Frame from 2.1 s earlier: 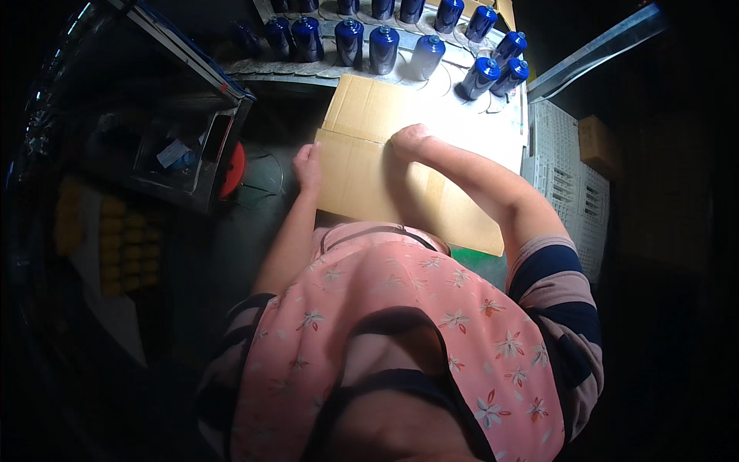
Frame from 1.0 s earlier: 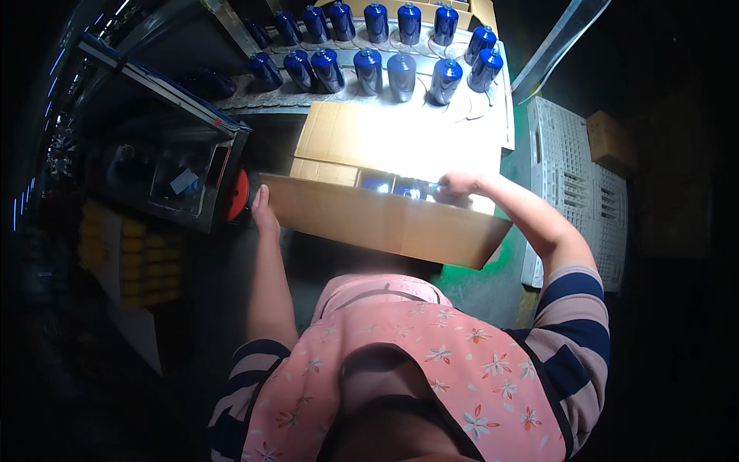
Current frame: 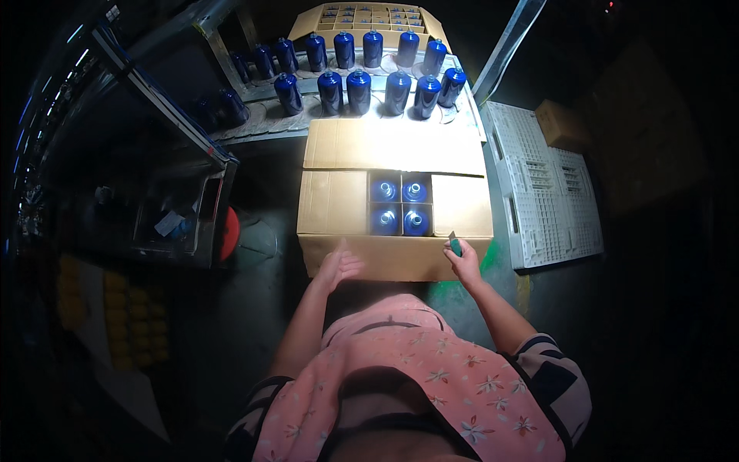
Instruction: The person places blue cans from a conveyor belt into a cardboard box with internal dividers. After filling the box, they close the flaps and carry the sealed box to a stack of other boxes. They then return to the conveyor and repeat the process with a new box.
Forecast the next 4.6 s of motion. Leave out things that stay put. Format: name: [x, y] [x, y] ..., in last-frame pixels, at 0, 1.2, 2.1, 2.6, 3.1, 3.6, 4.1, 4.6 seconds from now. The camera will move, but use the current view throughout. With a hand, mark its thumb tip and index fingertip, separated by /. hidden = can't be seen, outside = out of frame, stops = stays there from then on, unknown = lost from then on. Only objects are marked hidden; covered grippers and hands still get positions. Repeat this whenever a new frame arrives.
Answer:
cardboard box with dividers: [396, 203] [392, 203] [389, 211] [388, 235] [384, 230] [387, 204] [383, 197] [384, 187]
green utility knife: [455, 245] [503, 156] [506, 150] [504, 185] [490, 178] [487, 156] [426, 165] [442, 146]
left hand: [342, 240]/[351, 252] [295, 136]/[293, 132] [289, 127]/[296, 136] [295, 161]/[305, 158] [295, 158]/[305, 167] [304, 135]/[311, 143] [308, 141]/[306, 137] [341, 191]/[354, 190]
right hand: [444, 251]/[446, 250] [500, 144]/[496, 144] [496, 142]/[490, 141] [492, 173]/[485, 174] [482, 171]/[480, 168] [480, 148]/[477, 147] [423, 168]/[424, 159] [445, 156]/[440, 148]

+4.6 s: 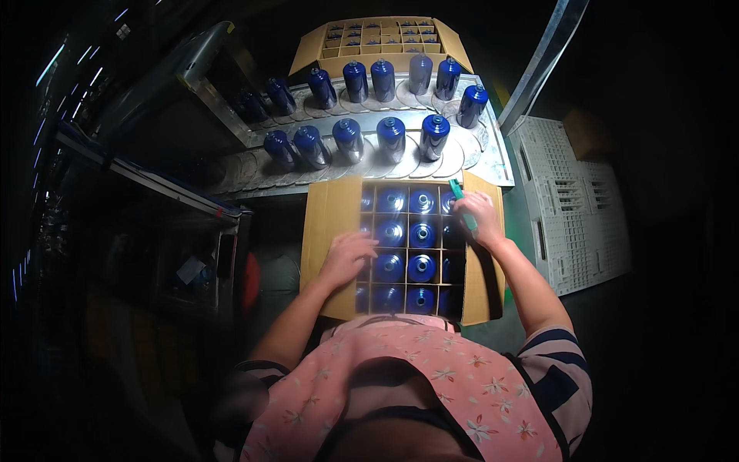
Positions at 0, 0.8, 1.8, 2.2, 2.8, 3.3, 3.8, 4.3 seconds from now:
green utility knife: [463, 206] [510, 242] [511, 224] [532, 225] [496, 219] [506, 217] [491, 237] [489, 241]
blue bottle: hidden [323, 236] [323, 236] [329, 237] [340, 241] [305, 168] [416, 99] [450, 77]
blue bottle: hidden [487, 233] [487, 233] [487, 233] [487, 233] [487, 233] [486, 219] [486, 213]
left hand: [357, 259]/[370, 258] [311, 255]/[315, 255] [317, 178]/[317, 176] [364, 235]/[363, 226] [349, 242]/[345, 228] [280, 182]/[279, 162] [409, 119]/[409, 109] [390, 140]/[386, 123]
right hand: [466, 217]/[460, 209] [504, 231]/[494, 233] [506, 216]/[508, 215] [527, 216]/[530, 217] [493, 225]/[492, 217] [493, 220]/[493, 215] [482, 239]/[488, 231] [482, 244]/[487, 233]

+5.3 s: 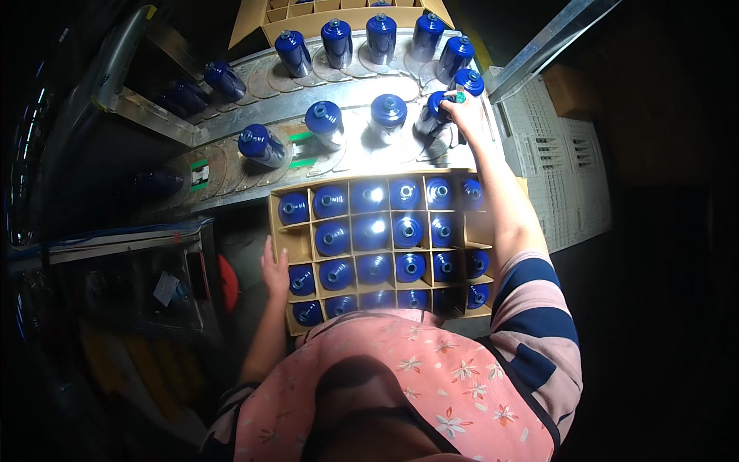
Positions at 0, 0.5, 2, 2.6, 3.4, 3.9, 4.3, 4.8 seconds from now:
green utility knife: [457, 98] [531, 195] [509, 206] [505, 207] [437, 236] [407, 251] [395, 213] [421, 91]
blue bottle: [435, 115] [412, 41] stops
blue bottle: [293, 208] [293, 208] [309, 127] [192, 131] stops
left hand: [285, 251]/[269, 237] [294, 253]/[278, 237] [297, 118]/[294, 103] [248, 98]/[243, 83] unknown
right hand: [442, 104]/[447, 100] [537, 183]/[527, 175] [518, 196]/[504, 196] [511, 199]/[503, 196] [433, 245]/[429, 228] [419, 259]/[409, 240] [402, 221]/[401, 210] [433, 85]/[435, 84]

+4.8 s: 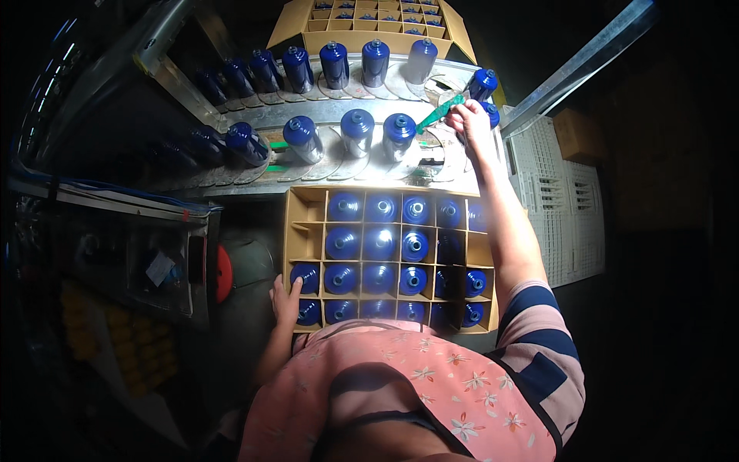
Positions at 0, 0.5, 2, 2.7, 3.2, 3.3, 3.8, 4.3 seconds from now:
cardboard box with dividers: [393, 260] [377, 257] [388, 263] stops
green utility knife: [440, 112] [375, 107] [382, 110] stops
blue bottle: [305, 277] [305, 277] [305, 277] [304, 280] [283, 271] [250, 246] [258, 138] [276, 133]
left hand: [297, 281]/[278, 275] [303, 298]/[284, 288] [277, 267]/[275, 262] [307, 288]/[311, 274] [266, 272]/[264, 251] [228, 242]/[223, 219] [250, 132]/[241, 121] [316, 228]/[317, 212]
right hand: [451, 108]/[452, 108] [382, 102]/[382, 100] [531, 181]/[528, 174] [466, 236]/[471, 224] [468, 244]/[473, 229] [474, 244]/[479, 231] [474, 249]/[477, 238] [460, 241]/[462, 231]

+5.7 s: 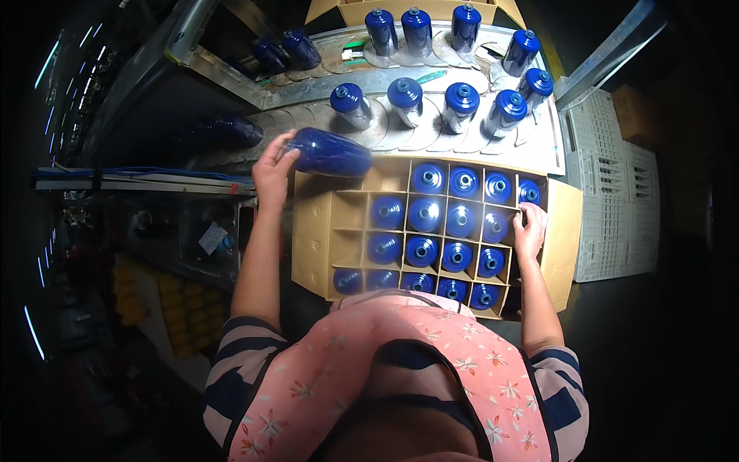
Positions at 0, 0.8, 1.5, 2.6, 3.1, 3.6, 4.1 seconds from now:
blue bottle: [327, 154] [448, 93] stops
blue bottle: [387, 211] [387, 211] [393, 215] [392, 91] stops
blue bottle: hidden hidden [300, 119] [344, 106] [367, 105] [402, 93] [402, 93]
blue bottle: hidden hidden hidden hidden [291, 117] [317, 110] [353, 110]
left hand: [300, 152]/[295, 134] [377, 181]/[381, 172] [394, 222]/[398, 209] [340, 100]/[329, 83] [374, 104]/[368, 93] [311, 91]/[299, 81] [350, 101]/[342, 91]
right hand: [521, 218]/[522, 209] [507, 205]/[512, 193] [501, 197]/[504, 186] [502, 198]/[507, 188] [500, 200]/[505, 190] [499, 194]/[504, 184] [503, 192]/[509, 182]

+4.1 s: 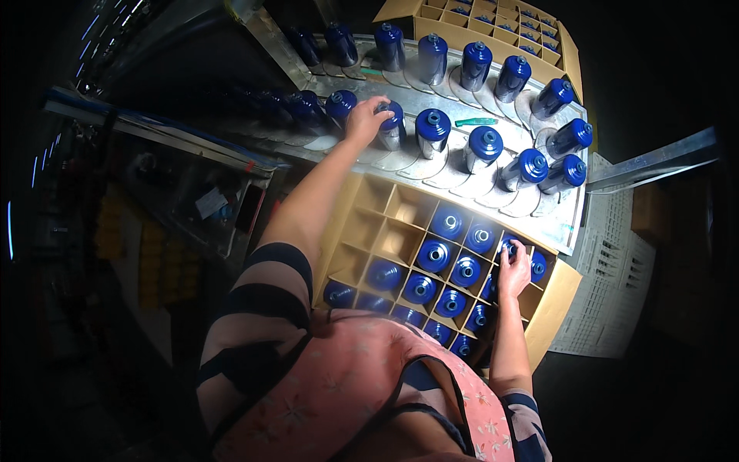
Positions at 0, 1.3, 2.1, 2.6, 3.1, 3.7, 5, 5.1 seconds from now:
left hand: [391, 114]/[387, 101] [343, 253]/[341, 244] [323, 246]/[322, 239] [321, 242]/[321, 238] [341, 267]/[345, 262] [344, 251]/[348, 243] [308, 95]/[300, 82] [308, 101]/[297, 90]

